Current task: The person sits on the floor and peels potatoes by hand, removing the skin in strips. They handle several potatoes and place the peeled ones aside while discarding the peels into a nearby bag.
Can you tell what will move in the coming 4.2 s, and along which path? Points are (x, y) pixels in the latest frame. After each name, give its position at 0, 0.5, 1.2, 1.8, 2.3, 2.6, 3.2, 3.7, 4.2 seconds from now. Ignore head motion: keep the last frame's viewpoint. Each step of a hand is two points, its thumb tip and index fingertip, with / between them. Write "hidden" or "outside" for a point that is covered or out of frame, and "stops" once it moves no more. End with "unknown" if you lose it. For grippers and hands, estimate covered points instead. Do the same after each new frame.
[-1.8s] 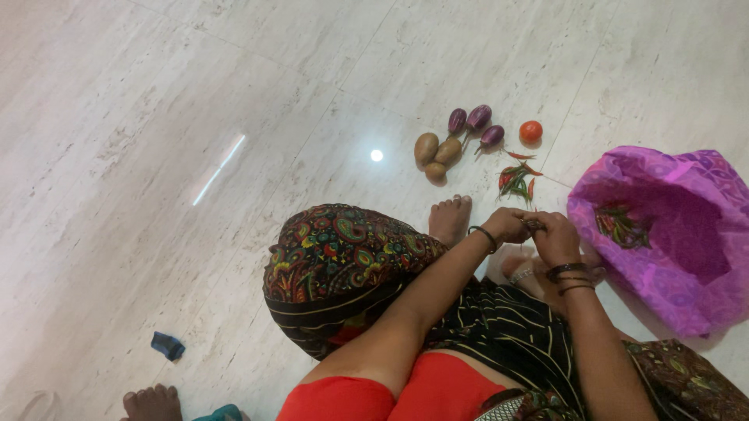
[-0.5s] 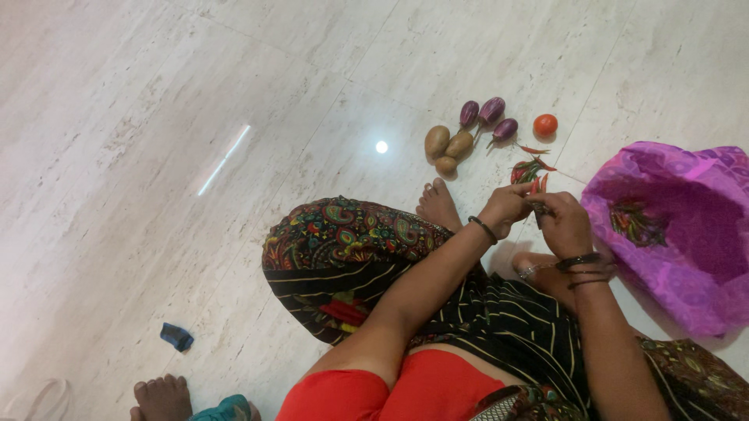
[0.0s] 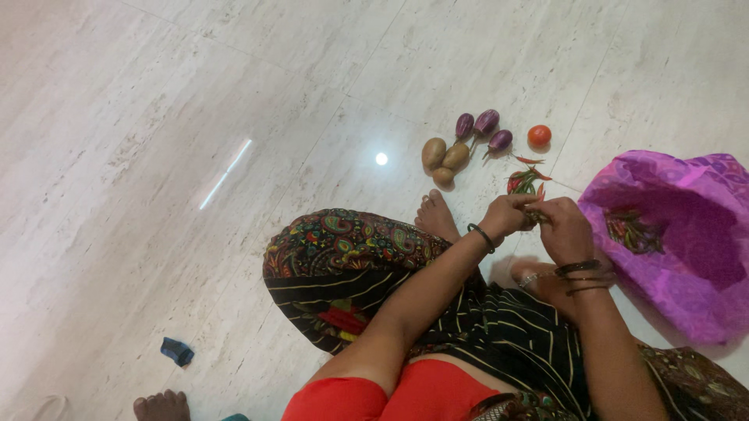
handful of green and red chilies: hidden hidden hidden (624, 226) (678, 224) (700, 201) (541, 221) (536, 213) (539, 210)
left hand: (532, 221)/(541, 202) (532, 219)/(539, 203) (505, 203)/(500, 179) (518, 205)/(514, 184) (538, 232)/(545, 222) (542, 229)/(542, 216) (534, 222)/(539, 210) (534, 217)/(546, 199) (534, 219)/(542, 198)
right hand: (545, 217)/(533, 207) (549, 211)/(540, 197) (535, 222)/(528, 206) (612, 233)/(633, 234) (672, 213)/(682, 220) (663, 202)/(668, 204) (542, 226)/(537, 214) (543, 212)/(535, 201) (548, 211)/(536, 201)

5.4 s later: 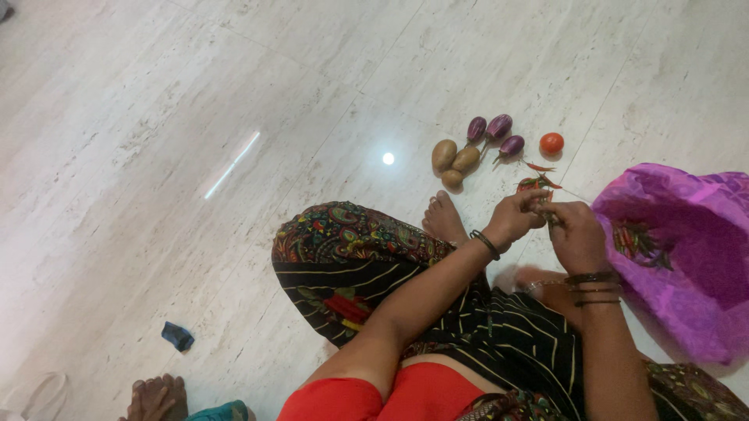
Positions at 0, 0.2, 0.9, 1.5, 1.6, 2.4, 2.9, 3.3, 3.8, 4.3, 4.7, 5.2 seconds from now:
left hand: (543, 222)/(550, 194) (546, 226)/(556, 199) (545, 219)/(550, 193) (546, 219)/(546, 193) (546, 222)/(547, 196) (546, 226)/(547, 201) (546, 222)/(546, 198) (549, 228)/(548, 203) (549, 230)/(548, 205) (549, 226)/(549, 204) (550, 235)/(554, 212) (549, 221)/(555, 212)

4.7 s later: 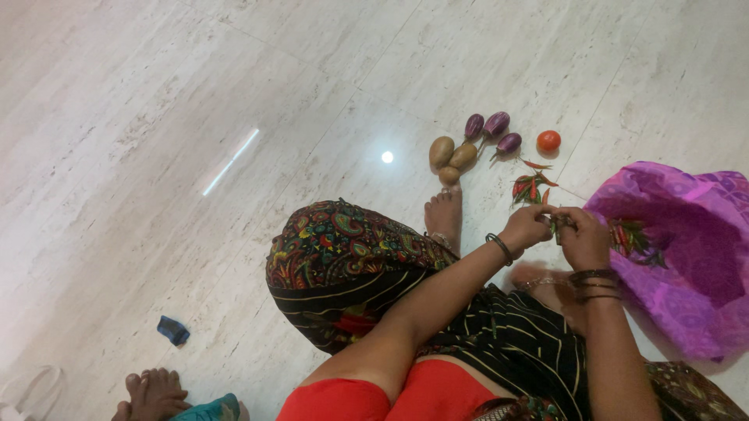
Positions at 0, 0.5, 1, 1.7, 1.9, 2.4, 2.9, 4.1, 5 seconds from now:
left hand: (548, 234)/(552, 211) (547, 221)/(553, 211) (547, 221)/(553, 212) (539, 214)/(548, 204) (543, 217)/(553, 209) (542, 219)/(553, 209) (533, 207)/(538, 197) (549, 218)/(553, 207) (547, 224)/(556, 212)
right hand: (564, 223)/(556, 213) (561, 223)/(556, 214) (560, 224)/(554, 213) (551, 223)/(544, 211) (555, 218)/(551, 209) (554, 221)/(550, 211) (547, 226)/(542, 215) (561, 219)/(552, 208) (559, 214)/(554, 206)

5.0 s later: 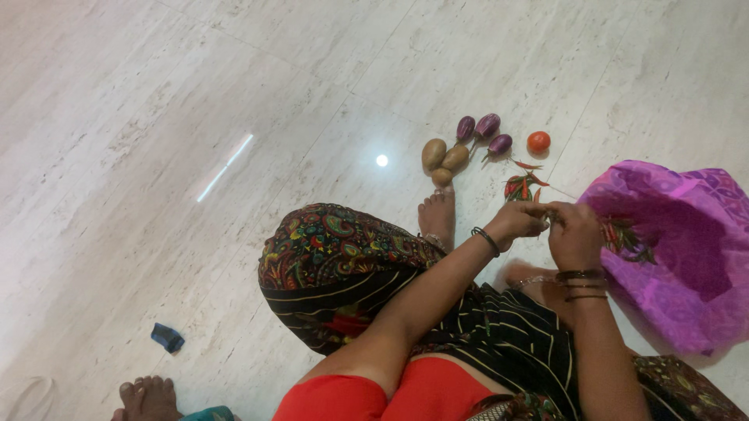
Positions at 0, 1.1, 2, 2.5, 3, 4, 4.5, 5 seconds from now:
handful of green and red chilies: (550, 216) (533, 213) hidden hidden hidden hidden hidden hidden
handful of green and red chilies: hidden hidden (631, 240) (669, 250) (546, 236) (548, 212) (540, 216) (560, 216)
left hand: (544, 224)/(553, 213) (514, 222)/(498, 191) (524, 223)/(516, 208) (531, 222)/(523, 209) (548, 222)/(548, 222) (539, 204)/(540, 189) (539, 221)/(548, 206) (545, 228)/(556, 215)
right hand: (555, 215)/(551, 207) (536, 217)/(531, 196) (616, 237)/(628, 245) (656, 242)/(683, 256) (542, 236)/(551, 238) (553, 208)/(553, 199) (547, 212)/(539, 205) (563, 215)/(563, 203)

